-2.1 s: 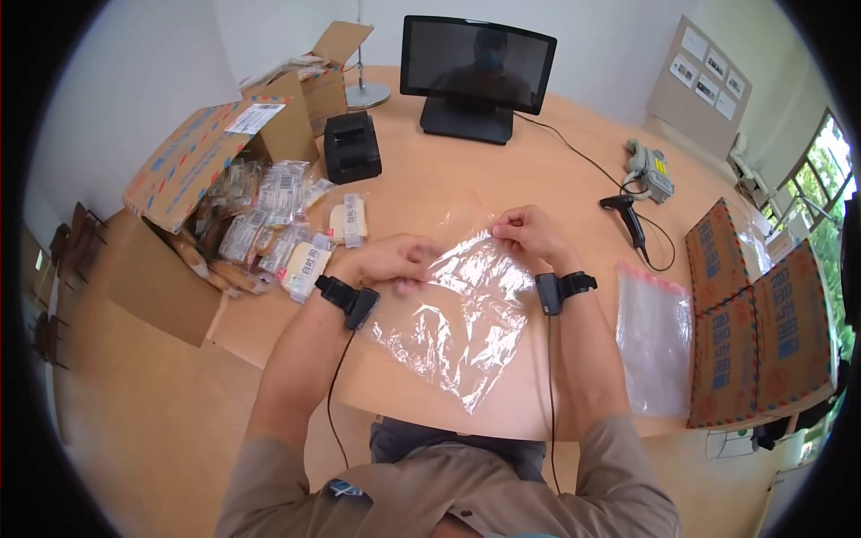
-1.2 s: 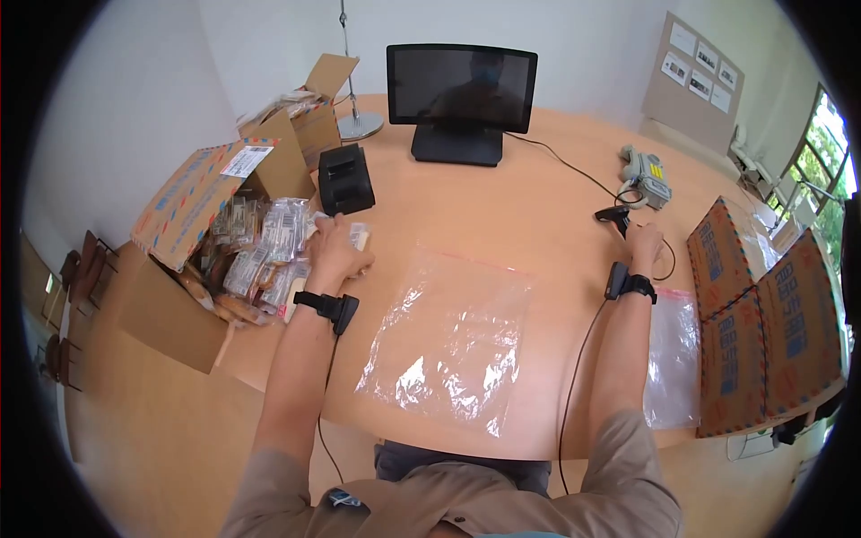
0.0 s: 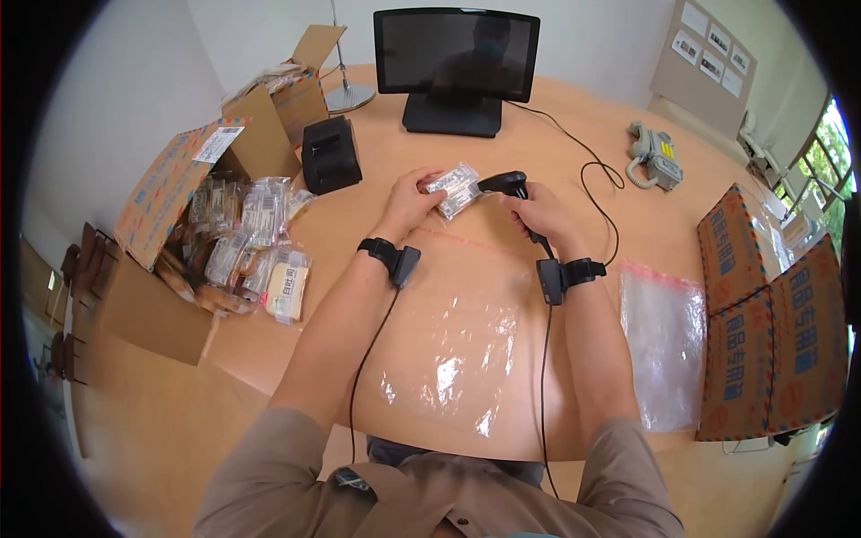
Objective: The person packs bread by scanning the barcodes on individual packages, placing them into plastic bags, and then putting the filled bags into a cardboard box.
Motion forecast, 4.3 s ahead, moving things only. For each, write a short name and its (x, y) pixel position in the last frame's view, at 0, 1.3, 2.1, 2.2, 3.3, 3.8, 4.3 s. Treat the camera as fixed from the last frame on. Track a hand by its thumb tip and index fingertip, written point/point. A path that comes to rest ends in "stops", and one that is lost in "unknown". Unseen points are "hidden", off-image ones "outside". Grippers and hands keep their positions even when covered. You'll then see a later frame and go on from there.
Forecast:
clear plastic bag with red strip: (451, 330) (451, 330) (451, 330) (443, 332) (406, 251) (410, 247) (416, 256)
black handheld barcode scanner: (515, 195) (584, 197) (587, 205) stops
wrapped white toast pack: (455, 191) (453, 192) (490, 202) (490, 210) (532, 193) (534, 227) (486, 228)
left hand: (445, 193)/(443, 171) (433, 185)/(435, 166) (443, 218)/(455, 183) (428, 223)/(434, 181) (482, 248)/(471, 217) (464, 222)/(457, 226) (473, 217)/(469, 220)
right hand: (504, 198)/(512, 208) (573, 199)/(583, 197) (513, 187)/(513, 175) (509, 199)/(509, 183) (554, 178)/(548, 179) (544, 198)/(536, 202) (483, 213)/(480, 214)

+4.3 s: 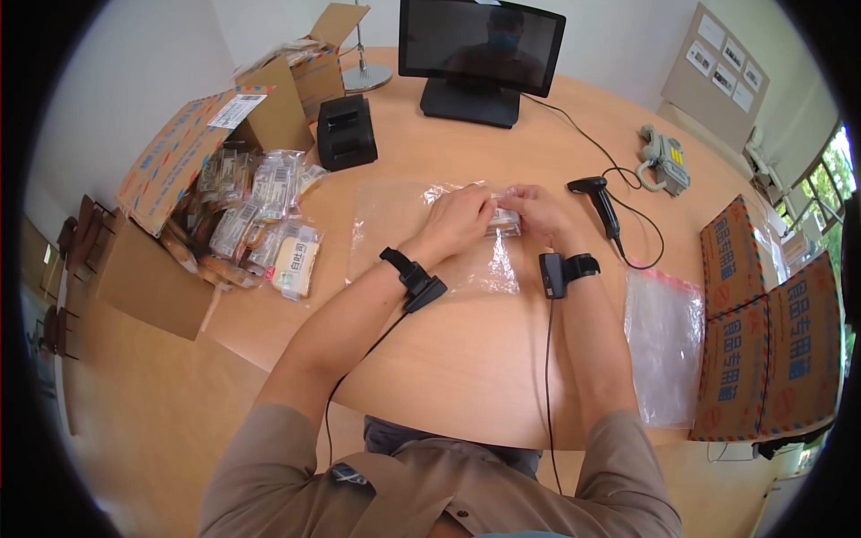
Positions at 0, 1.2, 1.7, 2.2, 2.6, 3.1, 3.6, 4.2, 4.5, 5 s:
clear plastic bag with red strip: (430, 238) (432, 226) (423, 227) (434, 222) (428, 227) (442, 224) stops
black handheld barcode scanner: (599, 200) (599, 200) (599, 200) (599, 200) (599, 200) (599, 200) (591, 195) (594, 183) (558, 170) (528, 185)
wrapped white toast pack: (500, 215) (426, 203) (400, 193) (415, 189) (405, 182) stops
wrapped white toast pack: (295, 261) (295, 261) (295, 261) (295, 261) (295, 261) (295, 248) (464, 255) (497, 220) (471, 187) (473, 194)
left hand: (491, 203)/(485, 206) (402, 235)/(389, 177) (375, 213)/(365, 156) (418, 208)/(422, 173) (422, 193)/(428, 163) (307, 268)/(290, 224) (420, 230)/(413, 200) (501, 226)/(494, 207) (472, 190)/(464, 169) (478, 199)/(463, 166)
right hand: (499, 200)/(495, 202) (452, 228)/(457, 224) (449, 228)/(440, 211) (456, 227)/(440, 209) (495, 204)/(488, 202) (602, 188)/(614, 188) (585, 199)/(594, 197) (584, 190)/(588, 190) (552, 185)/(552, 181) (520, 193)/(531, 200)

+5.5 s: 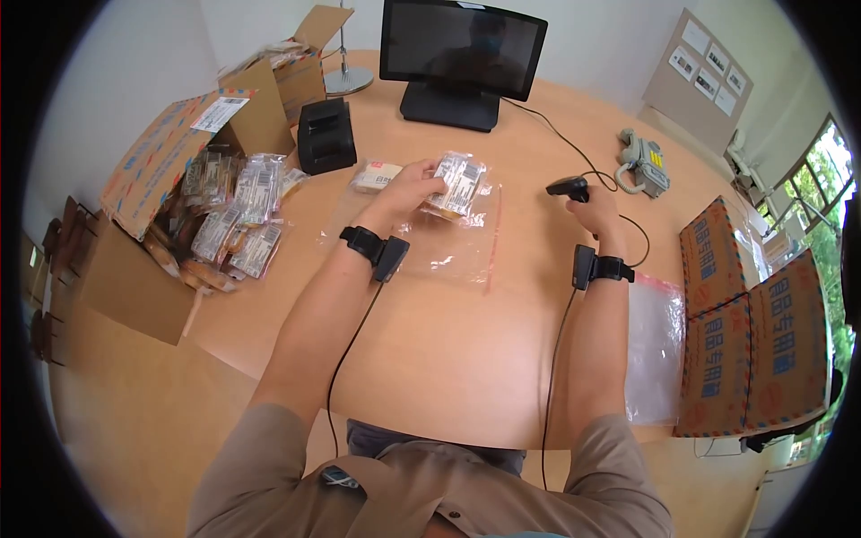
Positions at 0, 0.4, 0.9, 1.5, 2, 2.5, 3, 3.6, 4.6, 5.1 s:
clear plastic bag with red strip: (424, 226) (424, 226) (424, 226) (405, 219) (403, 214) (401, 213) (401, 217) (395, 216) (398, 225) (404, 219)
wrapped white toast pack: (455, 184) (460, 180) (496, 197) (519, 220) (502, 224) (480, 251) (472, 258) (469, 237) (372, 228) (366, 230)
left hand: (445, 187)/(452, 168) (462, 183)/(467, 172) (474, 199)/(472, 194) (467, 219)/(457, 225) (463, 200)/(451, 204) (465, 197)/(459, 201) (460, 216)/(454, 229) (471, 195)/(466, 209) (354, 189)/(346, 194) (360, 212)/(363, 171)
right hand: (569, 203)/(577, 199) (572, 209)/(583, 204) (515, 183)/(508, 176) (516, 185)/(516, 192) (500, 201)/(498, 196) (482, 217)/(479, 205) (484, 256)/(489, 234) (461, 219)/(452, 215) (431, 218)/(430, 216) (411, 244)/(401, 239)

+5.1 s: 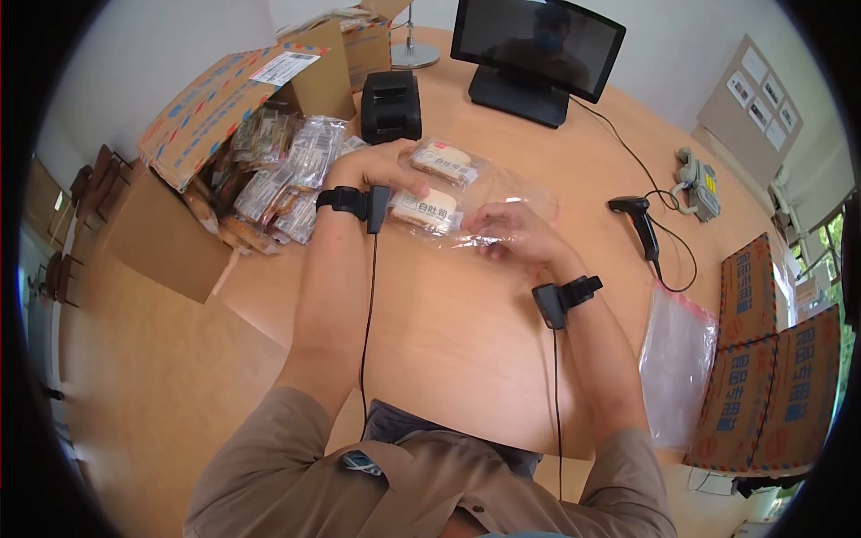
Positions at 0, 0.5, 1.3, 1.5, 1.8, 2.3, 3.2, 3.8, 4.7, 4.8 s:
black handheld barcode scanner: (639, 219) (639, 219) (639, 219) (642, 223) (638, 218) (636, 213) (566, 199) (626, 203) (629, 220) (635, 220)
wrapped white toast pack: (261, 194) (261, 194) (266, 189) (283, 185) (451, 144) (530, 206) (507, 198) (508, 200) (529, 171) (546, 180)
left hand: (425, 191)/(429, 149) (425, 223)/(433, 151) (285, 207)/(263, 170) (283, 182)/(269, 174) (435, 147)/(442, 129) (536, 222)/(525, 187) (511, 197)/(502, 186) (504, 196)/(502, 187) (526, 174)/(538, 161) (543, 178)/(546, 170)
right hand: (475, 231)/(464, 225) (479, 233)/(452, 220) (654, 196)/(652, 191) (646, 205)/(647, 202) (638, 209)/(650, 205) (629, 218)/(636, 218) (558, 205)/(567, 213) (617, 208)/(622, 211) (634, 195)/(649, 197) (621, 167)/(624, 174)

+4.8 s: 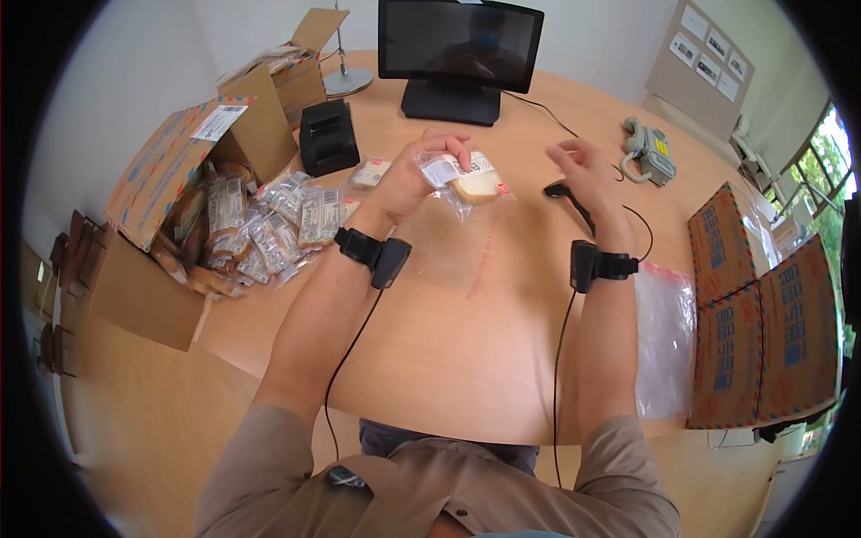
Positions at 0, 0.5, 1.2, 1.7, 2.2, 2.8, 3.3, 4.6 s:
clear plastic bag with red strip: (420, 229) (417, 226) (417, 220) (411, 216) (404, 212) (406, 209) (406, 209) (414, 216)
wrapped white toast pack: (464, 179) (507, 190) (494, 219) (461, 209) (439, 206) (390, 189) (395, 184) (437, 191)
wrapped white toast pack: (320, 217) (320, 217) (320, 217) (320, 217) (320, 217) (320, 217) (320, 217) (386, 190)
left hand: (466, 178)/(467, 170) (471, 234)/(447, 223) (458, 204)/(449, 211) (465, 195)/(452, 201) (465, 193)/(454, 199) (468, 201)/(465, 200) (473, 204)/(470, 199) (388, 176)/(387, 126)
right hand: (550, 149)/(558, 156) (522, 178)/(519, 166) (502, 187)/(497, 192) (482, 197)/(482, 181) (454, 238)/(465, 195) (460, 205)/(463, 192) (461, 202)/(465, 194) (574, 202)/(584, 194)

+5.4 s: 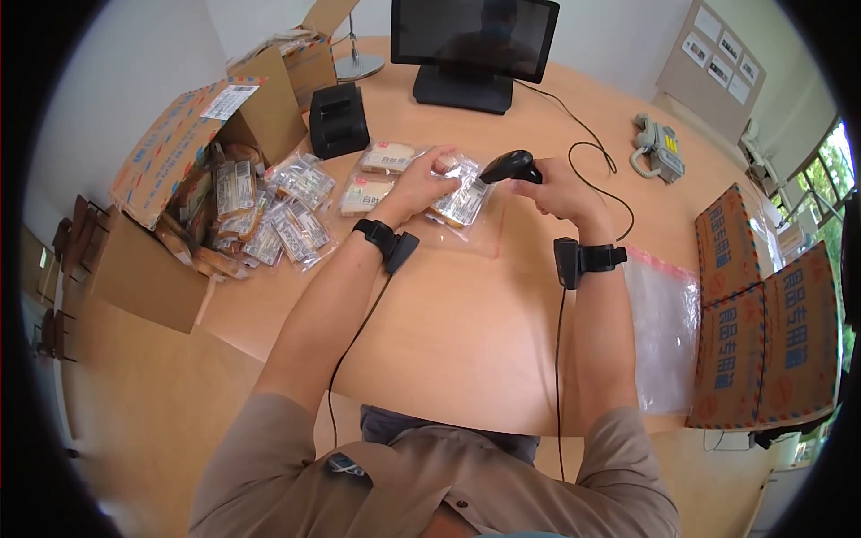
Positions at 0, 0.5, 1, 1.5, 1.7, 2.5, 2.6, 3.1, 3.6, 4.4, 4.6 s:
black handheld barcode scanner: (519, 172) (513, 177) (594, 181) (590, 188) (591, 190) hidden hidden hidden hidden (593, 194) (593, 194)
wrapped white toast pack: (460, 196) (459, 195) (464, 194) (473, 182) (463, 158) (519, 181) (518, 183) (547, 184) (528, 213) (456, 224) (444, 217)
left hand: (458, 187)/(456, 151) (458, 186)/(457, 152) (455, 183)/(455, 150) (459, 173)/(472, 153) (454, 162)/(468, 152) (499, 181)/(503, 160) (515, 202)/(514, 174) (486, 227)/(461, 218) (464, 191)/(451, 198) (482, 202)/(469, 204) (455, 179)/(451, 157)
right hand: (512, 185)/(527, 188) (507, 190)/(523, 196) (587, 187)/(593, 192) (580, 197)/(589, 197) (588, 190)/(602, 183) (529, 180)/(526, 167) (524, 172)/(524, 162) (554, 175)/(550, 155) (540, 194)/(527, 188) (478, 209)/(479, 200) (505, 185)/(511, 193)

